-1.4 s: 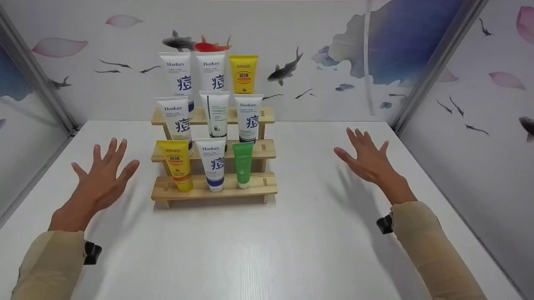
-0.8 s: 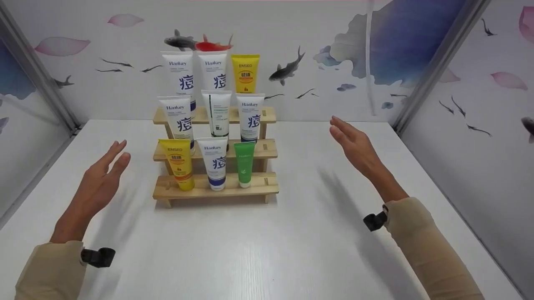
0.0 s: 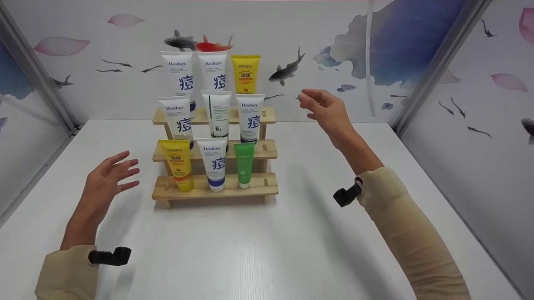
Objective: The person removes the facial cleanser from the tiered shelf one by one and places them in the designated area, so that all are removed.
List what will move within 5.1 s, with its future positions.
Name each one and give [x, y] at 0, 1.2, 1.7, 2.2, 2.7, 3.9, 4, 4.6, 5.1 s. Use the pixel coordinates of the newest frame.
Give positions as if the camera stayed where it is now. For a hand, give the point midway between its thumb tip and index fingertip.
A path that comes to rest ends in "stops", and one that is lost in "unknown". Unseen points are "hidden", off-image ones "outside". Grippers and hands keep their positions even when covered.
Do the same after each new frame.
yellow cleanser tube: [245, 82] [245, 82] [245, 82] [245, 81] [260, 83] [304, 120] [304, 123] [301, 151] [302, 158]
left hand: [135, 156] [160, 185] stops
right hand: [305, 97] [268, 66] [260, 66] [256, 70] [270, 67] [317, 102] [316, 106] [312, 134] [313, 143]

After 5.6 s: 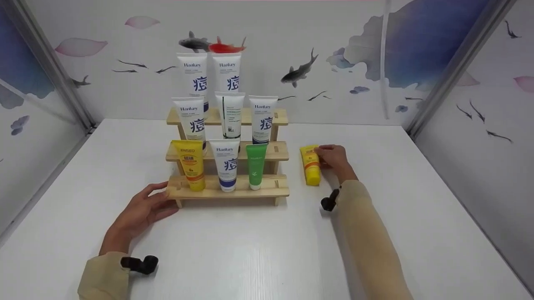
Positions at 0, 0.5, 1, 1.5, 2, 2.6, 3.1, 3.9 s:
white and blue Hankey tube: [228, 82] [228, 82] [228, 82] [228, 82] [228, 82] [228, 82] [228, 82] [250, 73]
right hand: [322, 150] [322, 151] [320, 117] [299, 82] [262, 64] [242, 63] [239, 65] [263, 53]

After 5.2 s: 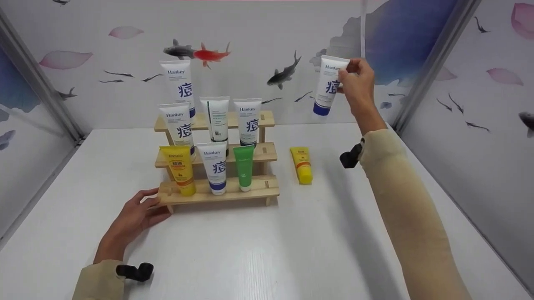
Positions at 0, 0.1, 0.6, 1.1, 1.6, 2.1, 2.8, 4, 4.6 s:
white and blue Hankey tube: [329, 86] [331, 93] [327, 124] [328, 145] [325, 156] [321, 162] [323, 164] [316, 166] [316, 166]
right hand: [344, 69] [346, 75] [338, 104] [339, 125] [336, 137] [332, 144] [332, 147] [276, 73] [233, 71]

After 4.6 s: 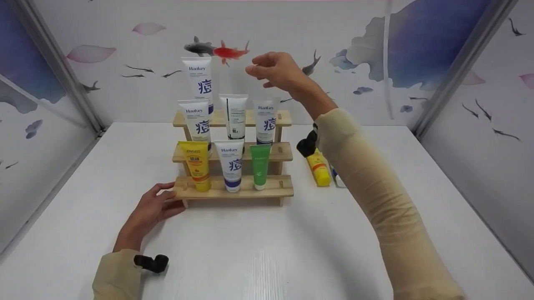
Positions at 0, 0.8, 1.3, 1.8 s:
right hand: [253, 69] [215, 66] [208, 69] [209, 66]

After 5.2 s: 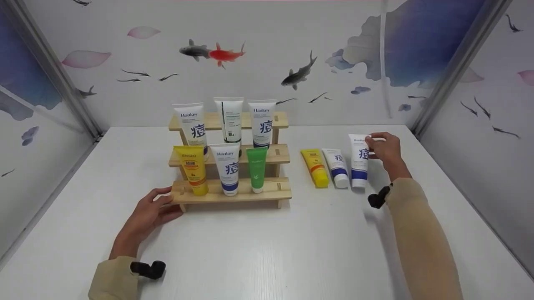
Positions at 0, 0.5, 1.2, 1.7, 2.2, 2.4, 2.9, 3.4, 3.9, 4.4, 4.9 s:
white and blue Hankey tube: [360, 160] [355, 164] [351, 169] [351, 173] stops
white and blue Hankey tube: [262, 127] [262, 127] [262, 127] [262, 127] [262, 127] [262, 127] [262, 127] [262, 127] [262, 127] [263, 127] [283, 121]
right hand: [371, 137] [370, 145] [361, 154] [363, 156] [348, 123] [334, 114] [298, 116] [278, 120] [270, 125] [266, 128] [287, 116]

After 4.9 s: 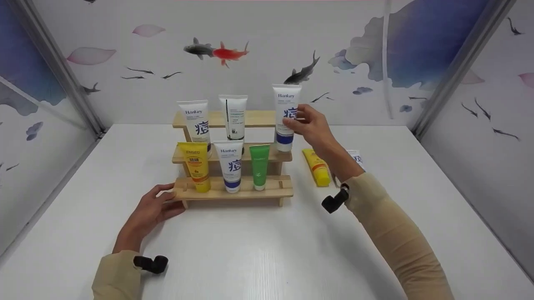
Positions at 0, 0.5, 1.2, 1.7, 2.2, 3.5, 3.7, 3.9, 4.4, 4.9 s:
white and blue Hankey tube: [285, 119] [322, 121] [364, 136] [379, 148] [377, 160] [372, 167] [373, 169] [374, 169] [373, 175] [373, 175]
right hand: [290, 115] [328, 119] [370, 131] [385, 143] [383, 154] [380, 162] [381, 162] [382, 161] [373, 137] [340, 121]

